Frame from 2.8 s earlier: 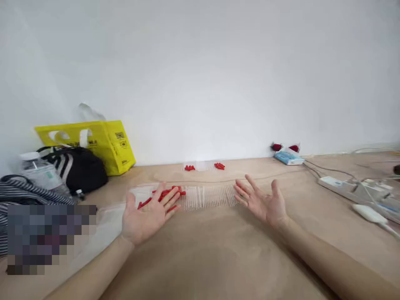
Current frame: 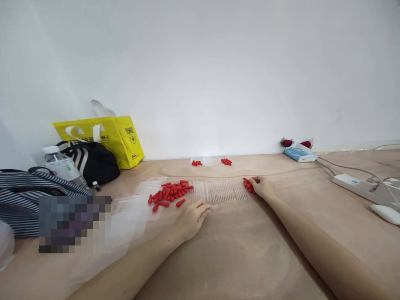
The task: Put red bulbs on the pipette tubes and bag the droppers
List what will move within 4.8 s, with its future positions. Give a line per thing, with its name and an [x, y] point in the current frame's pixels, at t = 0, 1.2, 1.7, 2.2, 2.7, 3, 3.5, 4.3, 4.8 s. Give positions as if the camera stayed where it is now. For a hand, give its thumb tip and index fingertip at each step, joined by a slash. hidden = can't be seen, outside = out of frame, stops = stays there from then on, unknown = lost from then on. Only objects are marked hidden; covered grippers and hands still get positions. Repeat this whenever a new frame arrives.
red rubber bulb: [252, 181] [224, 207] [224, 207] [226, 211] [226, 213] [227, 213] [228, 215] [228, 208] [250, 167]
clear pipette tube: [207, 207] [212, 209] [211, 208] [214, 212] [214, 214] [216, 213] [217, 215] [216, 211] [245, 184]
left hand: [208, 211]/[213, 209] [210, 211]/[214, 210] [210, 210]/[216, 208] [212, 215]/[219, 212] [216, 216]/[222, 214] [215, 215]/[219, 211] [213, 214]/[219, 213] [213, 212]/[218, 210] [213, 214]/[216, 204]
right hand: [249, 179]/[248, 183] [223, 210]/[221, 211] [222, 211]/[220, 213] [221, 213]/[220, 216] [221, 216]/[219, 217] [224, 215]/[220, 215] [223, 217]/[221, 216] [223, 211]/[221, 206] [244, 172]/[241, 173]

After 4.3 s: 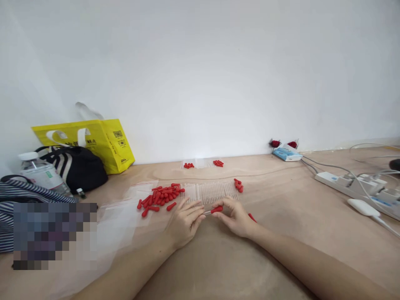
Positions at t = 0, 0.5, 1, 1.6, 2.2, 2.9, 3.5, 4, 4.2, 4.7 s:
red rubber bulb: [217, 210] [238, 169] [241, 178] stops
clear pipette tube: [205, 213] [235, 186] [247, 187] stops
red rubber bulb: [252, 217] [252, 217] [252, 217] [251, 222] [251, 217] [217, 209] [214, 212] [217, 213] [217, 213] [214, 215]
left hand: [203, 215]/[208, 213] [204, 217]/[207, 206] [202, 217]/[204, 216] [195, 196]/[190, 195] [200, 188]/[196, 187] [196, 211]/[199, 212] [197, 213]/[204, 214] [199, 215]/[204, 219] [199, 214]/[203, 220] [202, 216]/[206, 219]
right hand: [213, 213]/[212, 208] [234, 174]/[232, 174] [241, 179]/[242, 183] [241, 211]/[251, 215] [246, 221]/[254, 221] [215, 210]/[209, 209] [212, 215]/[207, 215] [212, 216]/[210, 217] [212, 215]/[210, 216] [209, 218]/[209, 218]

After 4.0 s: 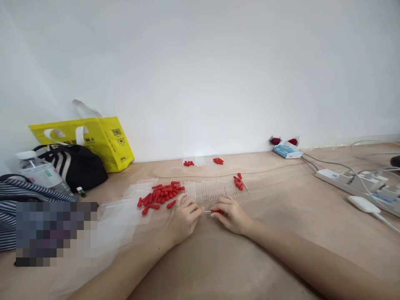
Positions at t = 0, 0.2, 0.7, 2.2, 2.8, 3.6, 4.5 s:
red rubber bulb: [217, 212] [217, 211] [214, 213] [216, 206] [217, 192] [248, 177] [248, 178]
red rubber bulb: [171, 203] [171, 203] [171, 203] [171, 203] [171, 203] [172, 204] [199, 211]
left hand: [199, 213]/[204, 217] [199, 212]/[203, 218] [202, 214]/[206, 217] [204, 212]/[204, 215] [204, 211]/[206, 207] [171, 207]/[174, 204] [197, 212]/[204, 210]
right hand: [212, 214]/[210, 215] [212, 213]/[210, 214] [209, 216]/[209, 216] [209, 212]/[209, 210] [210, 194]/[207, 195] [242, 177]/[242, 177] [233, 190]/[237, 197]

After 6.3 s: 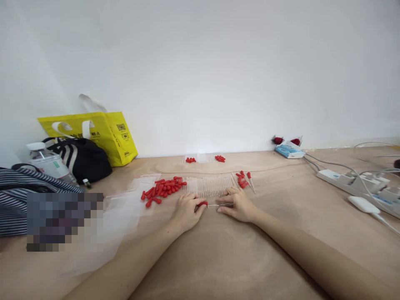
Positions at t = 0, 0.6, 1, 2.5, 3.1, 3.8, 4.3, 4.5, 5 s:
red rubber bulb: [202, 203] [202, 200] [202, 201] [206, 207] [205, 206] [245, 174] hidden hidden hidden
clear pipette tube: [216, 205] [216, 200] [214, 204] [217, 207] [215, 208] [251, 184] hidden hidden hidden
clear pipette tube: hidden hidden hidden hidden hidden hidden hidden [233, 182] [226, 192]
left hand: [204, 205]/[208, 204] [203, 202]/[205, 203] [205, 201]/[207, 201] [208, 207]/[210, 208] [205, 207]/[207, 206] [199, 203]/[200, 199] [199, 205]/[199, 205] [193, 195]/[194, 196] [184, 184]/[187, 184]
right hand: [218, 210]/[217, 203] [220, 201]/[219, 204] [216, 207]/[215, 206] [216, 206]/[213, 209] [216, 209]/[213, 208] [247, 177]/[249, 179] [237, 179]/[237, 179] [235, 180]/[235, 180] [232, 194]/[232, 196]

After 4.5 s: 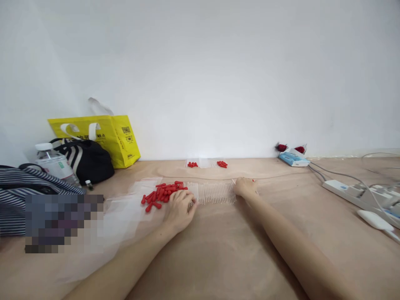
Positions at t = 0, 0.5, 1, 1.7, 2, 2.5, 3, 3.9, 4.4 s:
red rubber bulb: hidden [185, 187] [203, 214] [203, 209] [204, 208] [202, 209] [206, 215] [205, 216] [214, 197]
clear pipette tube: [235, 188] [228, 199] [223, 211] [221, 209] [216, 210] [214, 211] [217, 216] [215, 217] [226, 200]
left hand: [194, 200]/[195, 202] [186, 188]/[188, 189] [198, 218]/[203, 215] [202, 211]/[205, 210] [204, 210]/[208, 210] [205, 211]/[207, 213] [206, 215]/[208, 219] [208, 218]/[209, 222] [200, 212]/[203, 201]
right hand: [237, 186]/[238, 186] [234, 202]/[234, 204] [230, 214]/[230, 212] [225, 210]/[225, 213] [220, 213]/[219, 215] [218, 215]/[216, 217] [219, 218]/[215, 219] [215, 217]/[213, 221] [231, 201]/[227, 201]

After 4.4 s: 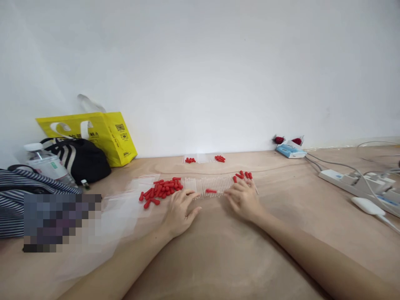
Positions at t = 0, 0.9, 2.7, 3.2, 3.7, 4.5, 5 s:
red rubber bulb: [211, 192] [242, 175] stops
clear pipette tube: [224, 194] [248, 185] hidden hidden hidden hidden hidden
red rubber bulb: hidden hidden [226, 202] [225, 202] [215, 204] [217, 207] [218, 209]
clear pipette tube: hidden hidden [192, 188] [195, 182] [203, 206] [206, 207] [206, 210]
left hand: [198, 207]/[201, 196] [195, 207]/[197, 202] [195, 181]/[188, 182] [197, 183]/[195, 184] [200, 206]/[206, 207] [201, 208]/[208, 208] [202, 211]/[211, 209]
right hand: [228, 194]/[224, 195] [242, 183]/[242, 183] [226, 206]/[228, 204] [227, 206]/[221, 202] [213, 206]/[212, 206] [214, 209]/[214, 211] [214, 212]/[213, 213]

